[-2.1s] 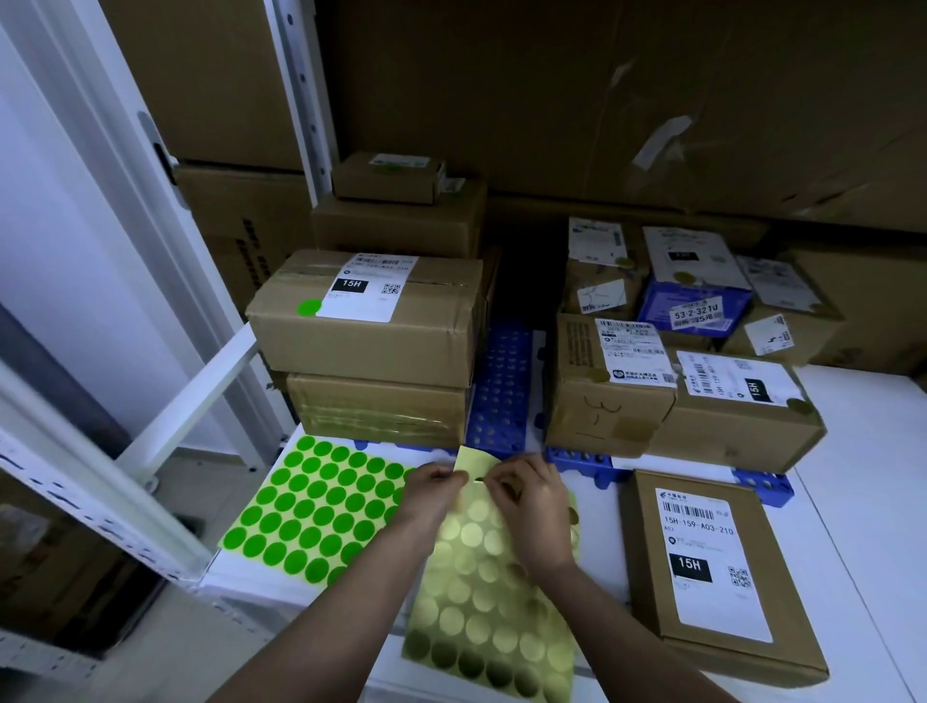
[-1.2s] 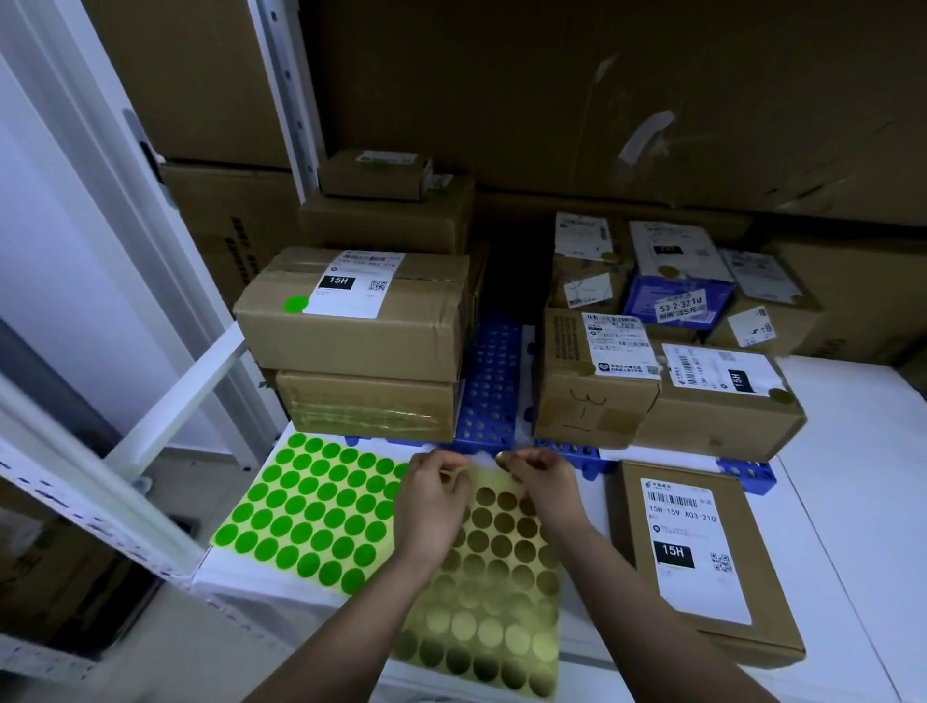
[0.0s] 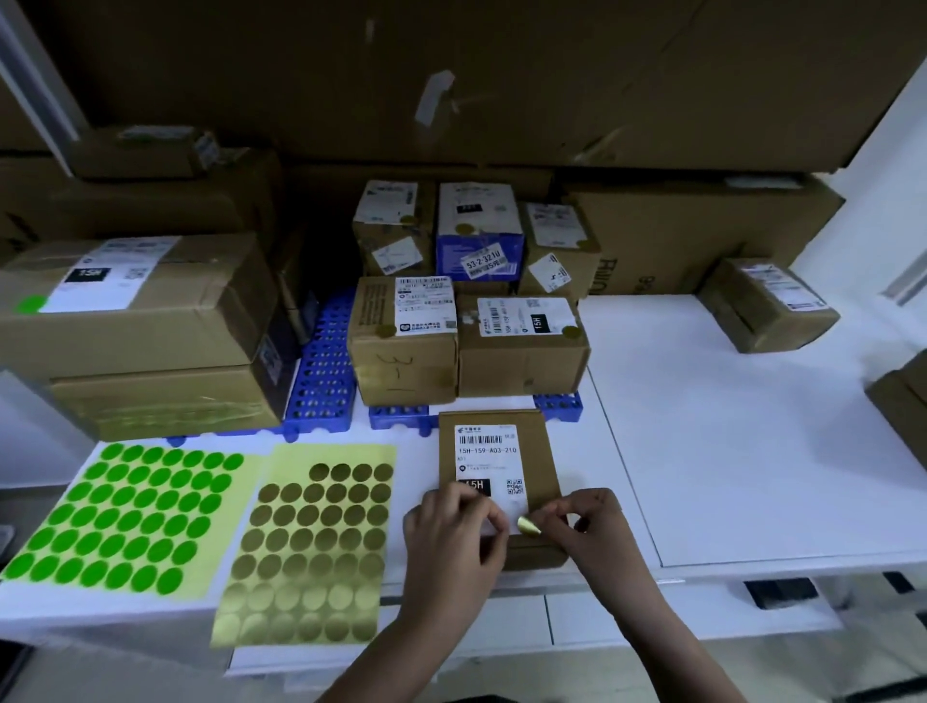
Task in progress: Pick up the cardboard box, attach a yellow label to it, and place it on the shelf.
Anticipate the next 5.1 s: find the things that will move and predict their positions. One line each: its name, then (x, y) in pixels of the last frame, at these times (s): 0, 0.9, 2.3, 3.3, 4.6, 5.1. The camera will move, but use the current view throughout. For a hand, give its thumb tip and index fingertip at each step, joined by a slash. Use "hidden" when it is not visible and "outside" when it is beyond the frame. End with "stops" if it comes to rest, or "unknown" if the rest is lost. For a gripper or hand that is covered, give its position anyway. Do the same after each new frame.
cardboard box with 15H label: (500, 481) (500, 481) (503, 486) (570, 439) (544, 302) (536, 297)
gold-yellow round sticker: (529, 525) (522, 526) (526, 532) (640, 463) (607, 313) (592, 323)
left hand: (504, 531)/(498, 528) (519, 527)/(496, 520) (477, 492)/(464, 463) (517, 421)/(504, 428) (516, 311)/(535, 362) (507, 312)/(524, 360)
right hand: (528, 522)/(528, 519) (524, 527)/(537, 501) (560, 492)/(558, 481) (636, 404)/(606, 413) (605, 302)/(600, 306) (579, 316)/(584, 303)

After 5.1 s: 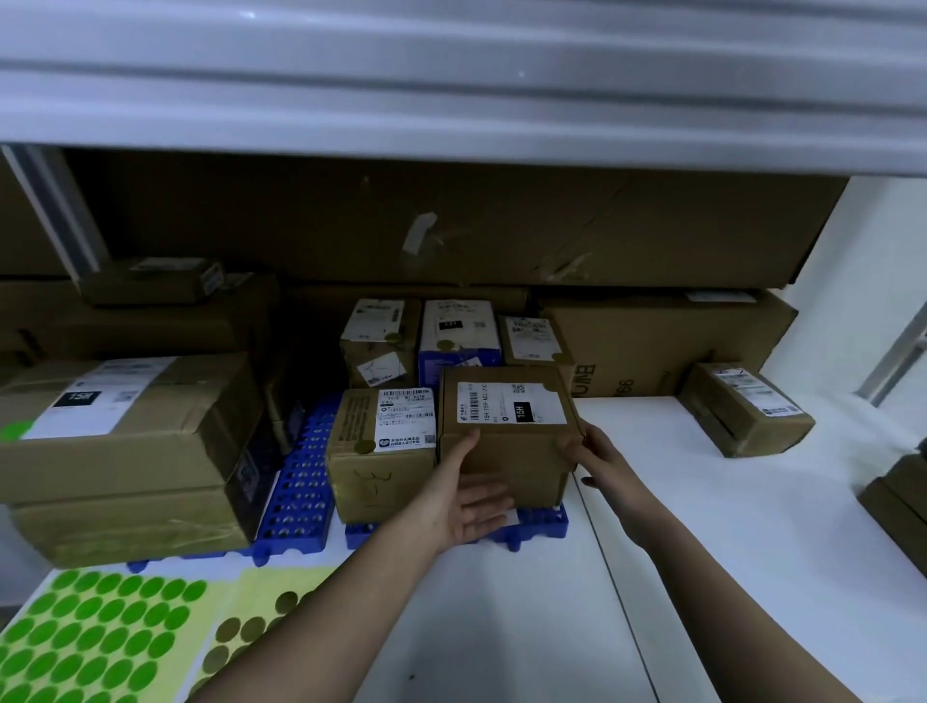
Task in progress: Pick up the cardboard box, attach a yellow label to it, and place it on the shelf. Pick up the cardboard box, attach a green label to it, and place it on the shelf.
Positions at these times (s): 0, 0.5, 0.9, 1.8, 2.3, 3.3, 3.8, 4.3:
cardboard box with 15H label: (508, 415) (507, 416) (528, 418) stops
flat cardboard box with Taobao label: outside outside outside outside outside (738, 318) (502, 342) (446, 379)
gold-yellow round sticker: (565, 439) (559, 446) (548, 407) stops
left hand: (482, 429)/(501, 475) (501, 473)/(501, 487) (588, 472)/(599, 485) outside outside (714, 345)/(715, 343) (477, 339)/(524, 355) (442, 398)/(411, 337)
right hand: (551, 433)/(559, 417) (547, 437)/(559, 417) (646, 432)/(634, 427) outside outside (674, 359)/(700, 336) (487, 390)/(511, 333) (497, 402)/(466, 384)

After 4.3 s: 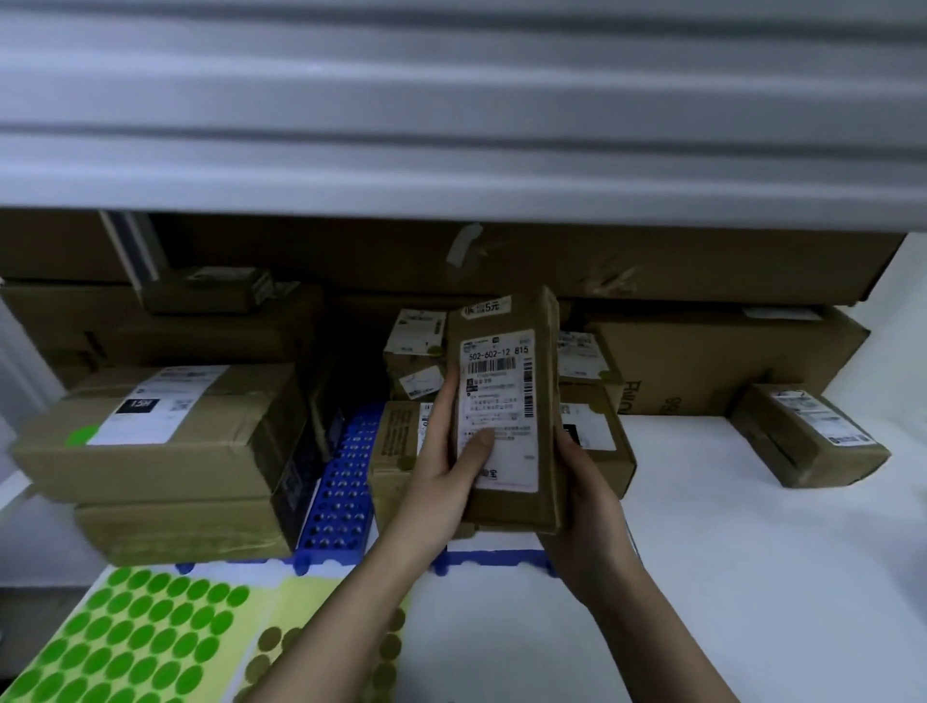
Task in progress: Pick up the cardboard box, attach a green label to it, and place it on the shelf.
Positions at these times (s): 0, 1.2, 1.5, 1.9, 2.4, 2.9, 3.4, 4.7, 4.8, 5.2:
flat cardboard box with Taobao label: (504, 410) (524, 444) (526, 456) (528, 523) (524, 685) (513, 684) (510, 657) stops
sheet of green round stickers: (142, 642) (142, 642) (142, 642) (142, 642) (142, 642) (142, 642) (142, 642) (129, 673) (125, 676) (118, 685)
green round sticker: hidden hidden hidden hidden hidden hidden hidden (228, 611) (228, 611) (208, 622)
left hand: (494, 424)/(462, 360) (448, 452)/(446, 387) (446, 458)/(449, 398) (462, 504)/(459, 454) (470, 664)/(465, 613) (474, 662)/(485, 641) (457, 654)/(459, 616) (197, 677)/(208, 624) (190, 684)/(202, 631) (191, 650)/(209, 594)
right hand: (551, 431)/(516, 408) (590, 429)/(594, 377) (592, 433)/(596, 380) (589, 485)/(586, 444) (563, 636)/(566, 628) (554, 644)/(540, 636) (548, 630)/(565, 611) (217, 624)/(258, 564) (219, 626)/(261, 563) (202, 627)/(207, 615)

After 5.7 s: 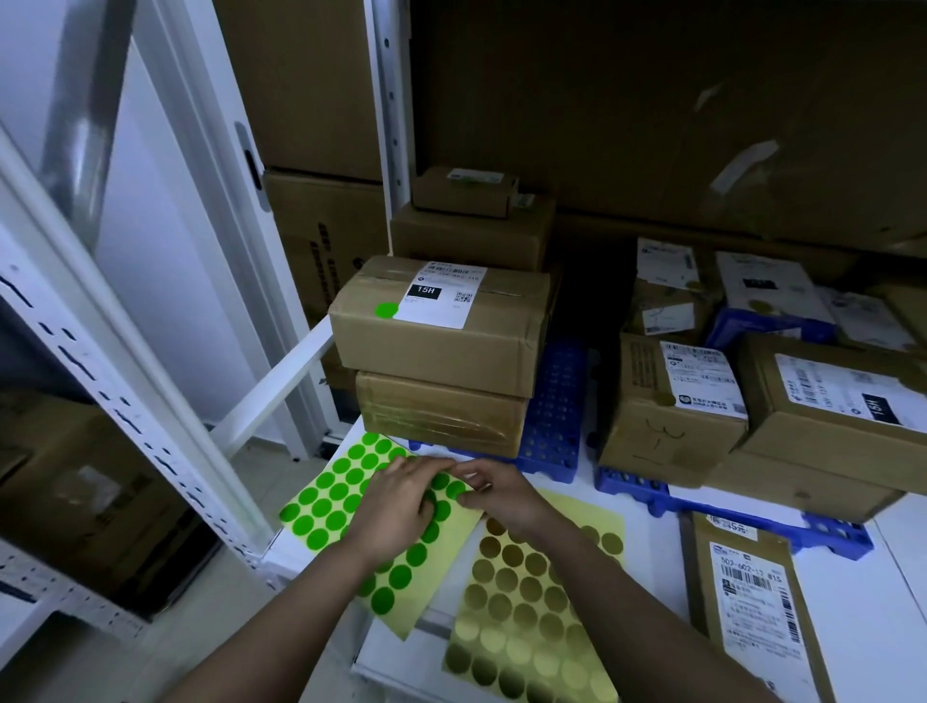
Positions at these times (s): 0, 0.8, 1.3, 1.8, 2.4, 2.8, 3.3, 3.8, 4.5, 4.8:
green round sticker: (456, 490) (453, 491) (452, 494) (487, 489) (657, 538) (759, 657) (753, 700) stops
left hand: (425, 494)/(455, 452) (443, 465)/(466, 439) (439, 467)/(463, 445) (438, 503)/(456, 469) (640, 527)/(634, 522) (740, 642)/(742, 648) (731, 662)/(725, 662) outside/(722, 689) (738, 660)/(716, 665) (728, 681)/(727, 676)
right hand: (458, 496)/(449, 471) (456, 496)/(448, 478) (455, 494)/(452, 488) (488, 488)/(486, 484) (660, 540)/(661, 536) (762, 652)/(772, 656) (755, 674)/(758, 691) (751, 676)/(754, 684) (757, 672)/(781, 622) (818, 678)/(802, 626)

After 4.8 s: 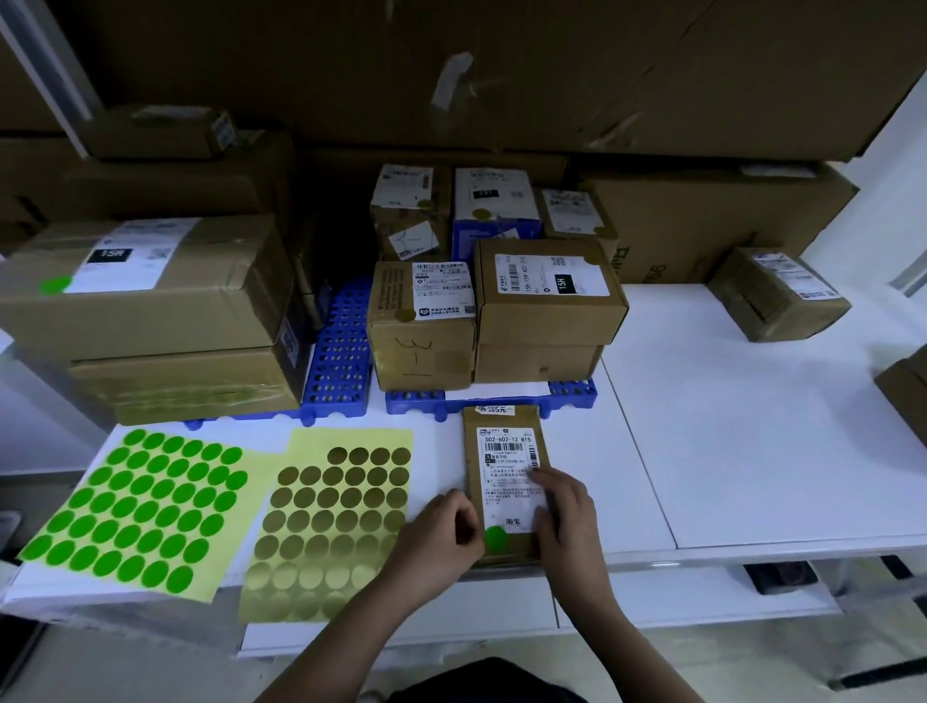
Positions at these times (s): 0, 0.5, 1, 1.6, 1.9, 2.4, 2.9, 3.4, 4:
flat cardboard box with Taobao label: (508, 480) (513, 481) (488, 450) (296, 256) (170, 196) (85, 196) (121, 215) (123, 214) (165, 215)
green round sticker: (495, 539) (498, 539) (516, 532) (381, 292) (274, 219) (184, 203) (207, 214) (208, 216) (170, 211)
left hand: (481, 533)/(474, 530) (486, 505)/(488, 476) (402, 406)/(393, 384) (171, 245)/(176, 242) (21, 183)/(33, 193) outside (40, 223)/(3, 215) (23, 210)/outside (37, 147)/(7, 109)
right hand: (545, 505)/(531, 471) (540, 490)/(548, 464) (542, 449)/(532, 428) (405, 245)/(418, 235) (237, 212)/(283, 163) (144, 218)/(215, 167) (165, 238)/(231, 189) (167, 241)/(230, 190) (226, 187)/(253, 151)

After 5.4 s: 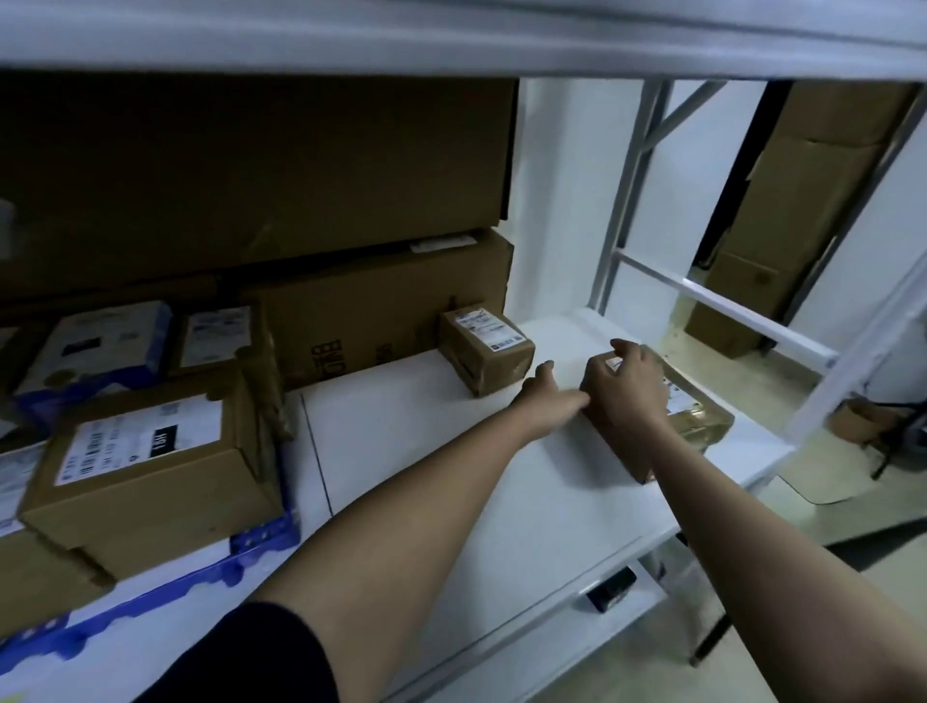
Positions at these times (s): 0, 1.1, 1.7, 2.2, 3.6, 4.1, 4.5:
cardboard box marked 5-2: (663, 399) (608, 380) (451, 332) (212, 426) (20, 471) outside outside
left hand: (587, 393)/(546, 360) (615, 394)/(602, 391) (394, 331)/(383, 319) (33, 345)/(117, 375) outside outside outside
right hand: (600, 358)/(617, 342) (649, 375)/(644, 369) (516, 331)/(506, 308) (270, 349)/(235, 351) (66, 413)/(103, 376) outside/(54, 399) outside/(70, 405)

